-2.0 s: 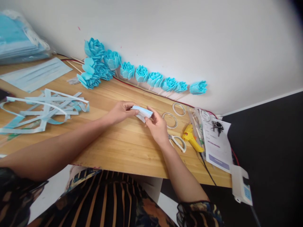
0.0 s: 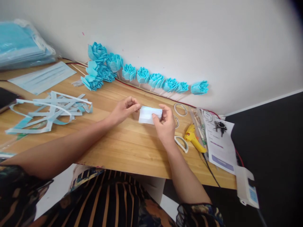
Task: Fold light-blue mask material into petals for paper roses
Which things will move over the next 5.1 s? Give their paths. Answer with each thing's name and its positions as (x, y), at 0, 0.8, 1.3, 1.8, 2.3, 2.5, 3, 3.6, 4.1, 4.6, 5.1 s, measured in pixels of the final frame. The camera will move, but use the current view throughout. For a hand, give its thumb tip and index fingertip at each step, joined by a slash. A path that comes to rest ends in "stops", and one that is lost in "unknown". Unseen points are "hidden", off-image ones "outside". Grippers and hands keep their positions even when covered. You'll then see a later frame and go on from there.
stack of light-blue mask pieces: (150, 115) (141, 111) (142, 112) (144, 115) (143, 116) (143, 116) (146, 116) (144, 116) (144, 115) (145, 118) (145, 117)
left hand: (142, 106)/(138, 106) (143, 112)/(142, 110) (143, 112)/(143, 110) (143, 115)/(143, 113) (140, 118)/(146, 110) (140, 119)/(146, 110) (144, 117)/(146, 107) (144, 116)/(142, 116) (144, 111)/(142, 113) (148, 121)/(146, 116) (148, 120)/(143, 120)
right hand: (153, 115)/(156, 106) (153, 115)/(153, 114) (151, 116)/(151, 118) (148, 119)/(147, 108) (144, 120)/(143, 113) (144, 121)/(142, 115) (144, 119)/(145, 116) (145, 118)/(149, 108) (148, 116)/(149, 114) (149, 115)/(149, 119) (151, 114)/(151, 119)

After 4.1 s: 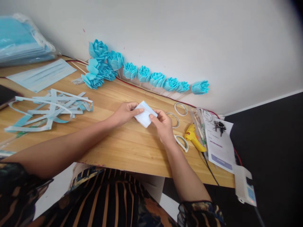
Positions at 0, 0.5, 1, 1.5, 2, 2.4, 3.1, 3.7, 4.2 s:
stack of light-blue mask pieces: (145, 114) (146, 117) (147, 116) (151, 113) (151, 113) (147, 113) (144, 104) (144, 104) (143, 106)
left hand: (145, 110)/(143, 112) (149, 120)/(147, 115) (149, 119)/(145, 119) (143, 107)/(144, 93) (141, 122)/(153, 107) (143, 116)/(149, 116) (144, 105)/(144, 115) (144, 106)/(145, 113) (145, 108)/(145, 112)
right hand: (149, 115)/(150, 113) (151, 114)/(150, 118) (152, 113)/(152, 118) (156, 112)/(156, 118) (156, 111)/(157, 118) (154, 111)/(153, 118) unknown

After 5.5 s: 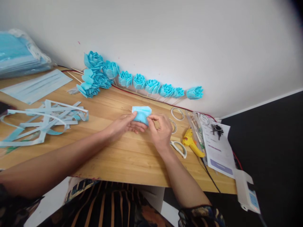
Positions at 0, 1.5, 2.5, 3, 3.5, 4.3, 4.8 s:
left hand: (139, 112)/(145, 125) (137, 108)/(143, 117) (135, 107)/(142, 113) (140, 114)/(146, 121) (139, 112)/(145, 120) (135, 107)/(140, 116) (141, 114)/(144, 123)
right hand: (149, 118)/(148, 119) (158, 116)/(151, 122) (149, 118)/(150, 111) (150, 116)/(149, 121) (150, 117)/(152, 115) (148, 119)/(146, 117) (149, 117)/(149, 122)

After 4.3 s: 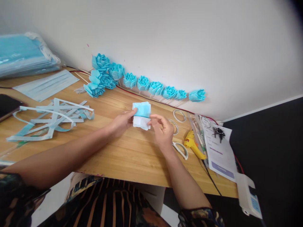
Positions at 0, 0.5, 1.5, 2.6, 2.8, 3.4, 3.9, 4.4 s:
left hand: (139, 108)/(143, 116) (144, 114)/(147, 123) (143, 114)/(146, 122) (144, 115)/(145, 123) (143, 114)/(145, 122) (142, 112)/(145, 119) (137, 108)/(141, 114) (141, 110)/(143, 117)
right hand: (151, 119)/(149, 118) (152, 117)/(152, 122) (153, 117)/(152, 121) (153, 117)/(150, 117) (151, 117)/(153, 113) (152, 118)/(156, 106) (150, 119)/(164, 102) (155, 116)/(154, 115)

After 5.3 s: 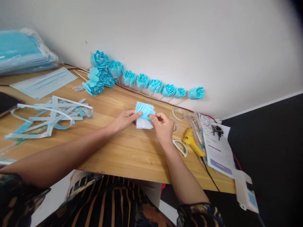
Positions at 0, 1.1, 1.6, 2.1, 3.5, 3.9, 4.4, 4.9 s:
stack of light-blue mask pieces: (144, 115) (143, 113) (144, 113) (141, 111) (140, 110) (143, 113) stops
left hand: (144, 113)/(144, 120) (141, 108)/(141, 116) (143, 111)/(143, 118) (137, 108)/(144, 113) (136, 106)/(139, 111) (141, 109)/(141, 117) (142, 110)/(141, 118) (143, 112)/(143, 120)
right hand: (150, 115)/(153, 120) (152, 114)/(154, 114) (152, 115)/(150, 117) (150, 116)/(148, 117) (147, 118)/(146, 120) (149, 117)/(149, 117) (150, 115)/(153, 114) (152, 115)/(150, 115)

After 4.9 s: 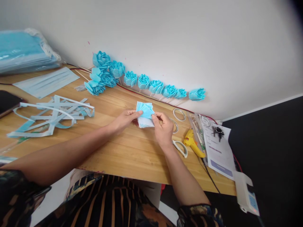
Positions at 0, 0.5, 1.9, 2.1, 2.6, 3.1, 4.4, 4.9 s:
left hand: (144, 112)/(144, 120) (138, 107)/(141, 113) (141, 109)/(141, 116) (143, 110)/(144, 119) (140, 106)/(140, 114) (146, 118)/(144, 121) (143, 110)/(144, 119) (141, 106)/(141, 116)
right hand: (153, 115)/(151, 116) (150, 116)/(150, 118) (158, 114)/(156, 106) (155, 114)/(152, 113) (149, 118)/(147, 122) (151, 115)/(154, 120) (152, 115)/(153, 109) (149, 118)/(151, 109)

